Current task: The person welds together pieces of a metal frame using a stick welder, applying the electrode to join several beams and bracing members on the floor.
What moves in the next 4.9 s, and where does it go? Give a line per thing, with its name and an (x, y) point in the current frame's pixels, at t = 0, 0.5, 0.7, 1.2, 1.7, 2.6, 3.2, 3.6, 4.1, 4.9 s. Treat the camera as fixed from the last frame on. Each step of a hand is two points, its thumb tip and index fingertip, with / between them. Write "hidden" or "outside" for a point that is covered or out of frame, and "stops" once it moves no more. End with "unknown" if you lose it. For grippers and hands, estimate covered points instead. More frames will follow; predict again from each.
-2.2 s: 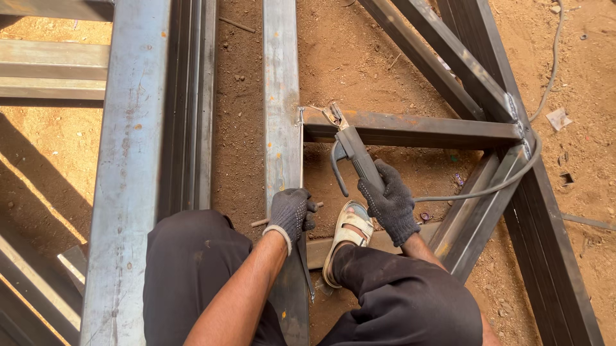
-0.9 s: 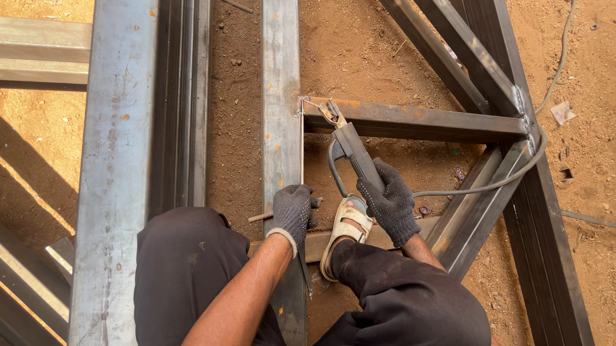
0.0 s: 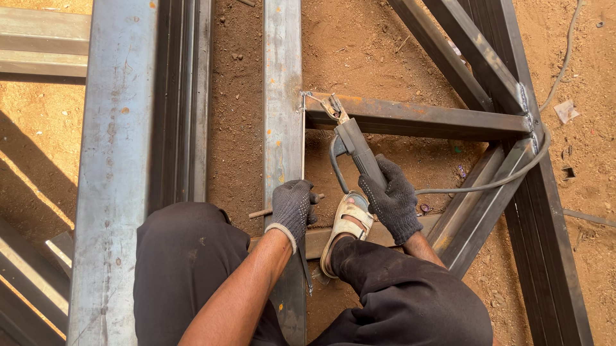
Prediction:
right hand: (362, 180)/(378, 158) (361, 177)/(374, 155) (364, 180)/(378, 160) (360, 180)/(375, 160) (363, 181)/(377, 160) (358, 180)/(373, 158) (364, 187)/(377, 165) (364, 188)/(376, 169) (368, 186)/(380, 168) (364, 188)/(374, 172)

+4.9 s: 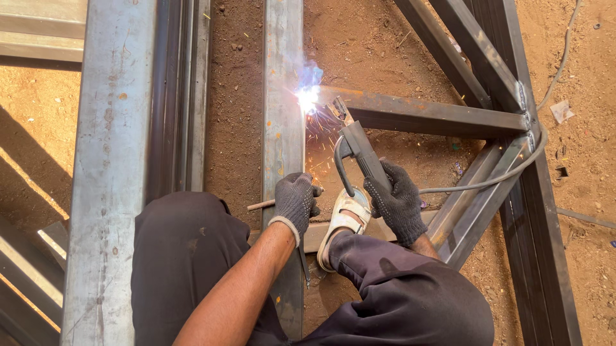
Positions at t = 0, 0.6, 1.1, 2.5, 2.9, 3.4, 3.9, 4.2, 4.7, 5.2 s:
grey welding electrode holder: (361, 147) (393, 125) (382, 126) (392, 114) (399, 104) (421, 42) (416, 33) (410, 27) (399, 51) (392, 62)
long thin welding rod: (304, 147) (307, 115) (278, 18) outside outside outside outside outside outside outside
left hand: (308, 174)/(312, 176) (307, 148)/(313, 150) (289, 75)/(293, 62) (275, 57)/(276, 34) (323, 2)/outside outside outside (306, 9)/outside outside outside
right hand: (368, 182)/(378, 165) (395, 168)/(412, 144) (386, 166)/(400, 147) (385, 154)/(404, 137) (387, 145)/(404, 129) (430, 90)/(440, 70) (420, 57)/(413, 63) (413, 60)/(424, 51) (406, 87)/(421, 62) (401, 95)/(415, 74)

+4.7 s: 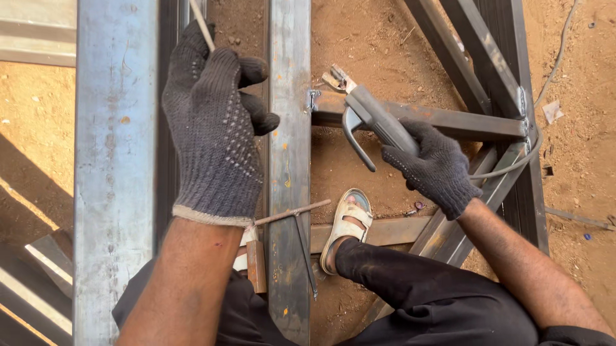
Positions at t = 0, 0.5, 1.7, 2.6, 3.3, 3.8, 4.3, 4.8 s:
grey welding electrode holder: (375, 114) (369, 124) (361, 127) stops
long thin welding rod: (202, 25) (233, 40) (245, 42) (258, 43) (261, 44) (265, 44) (262, 45) (267, 44)
left hand: (223, 55)/(208, 24) (250, 68)/(240, 42) (277, 75)/(277, 81) (272, 77)/(276, 66) (273, 78)/(276, 67) (278, 80)/(287, 84) (273, 77)/(284, 74) (277, 77)/(291, 85)
right hand: (382, 154)/(398, 125) (377, 162)/(392, 135) (367, 162)/(377, 142) (366, 167)/(382, 146) (367, 166)/(382, 146) (365, 166)/(379, 148) (370, 166)/(385, 151) (368, 167)/(383, 151)

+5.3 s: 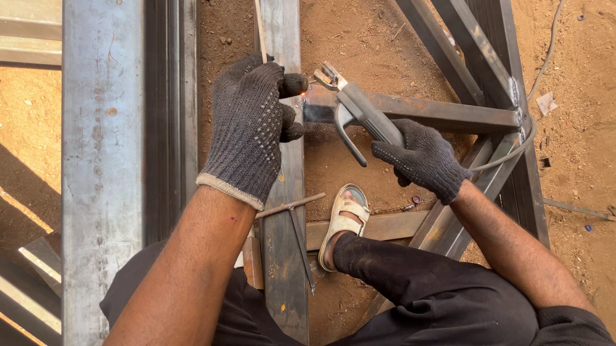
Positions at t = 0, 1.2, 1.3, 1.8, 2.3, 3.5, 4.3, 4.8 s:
grey welding electrode holder: (366, 111) (360, 144) (365, 128) (339, 156) (361, 133) stops
long thin welding rod: (261, 33) (264, 24) (262, 19) (261, 3) (266, 4) (263, 9) (270, 8) (265, 4)
left hand: (275, 69)/(284, 68) (279, 64)/(289, 57) (277, 63)/(283, 54) (278, 56)/(277, 41) (282, 52)/(286, 40) (280, 48)/(290, 43) (317, 64)/(315, 81) (282, 46)/(293, 40)
right hand: (373, 151)/(386, 134) (379, 162)/(381, 133) (375, 163)/(383, 144) (358, 179)/(364, 156) (361, 163)/(373, 153) (365, 159)/(376, 151) stops

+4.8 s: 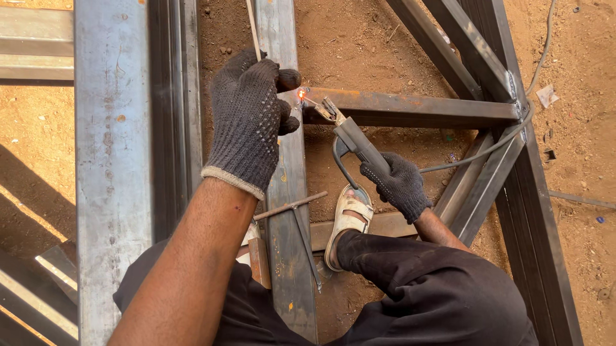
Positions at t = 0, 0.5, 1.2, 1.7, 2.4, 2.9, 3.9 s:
long thin welding rod: (254, 32) (258, 34) (257, 37) (256, 39) (256, 40) (258, 44) (255, 49)
left hand: (271, 66)/(281, 61) (279, 70)/(290, 70) (272, 70)/(271, 58) (278, 72)/(287, 76) (270, 70)/(276, 61) (273, 72)/(282, 66) (270, 74)/(266, 60)

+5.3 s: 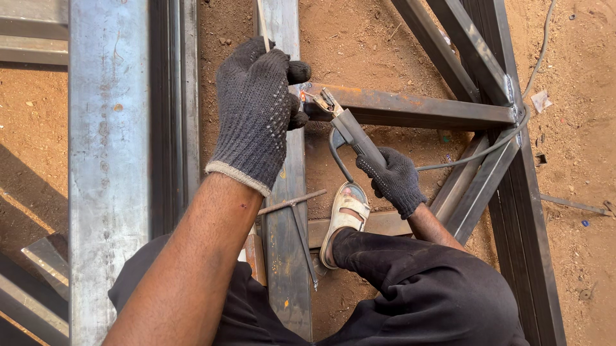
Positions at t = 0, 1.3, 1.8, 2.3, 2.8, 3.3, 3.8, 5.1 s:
left hand: (277, 55)/(278, 44) (293, 68)/(300, 74) (278, 62)/(270, 48) (280, 56)/(274, 45) (310, 63)/(313, 67) (288, 62)/(288, 51) (288, 61)/(288, 47) (278, 57)/(291, 58)

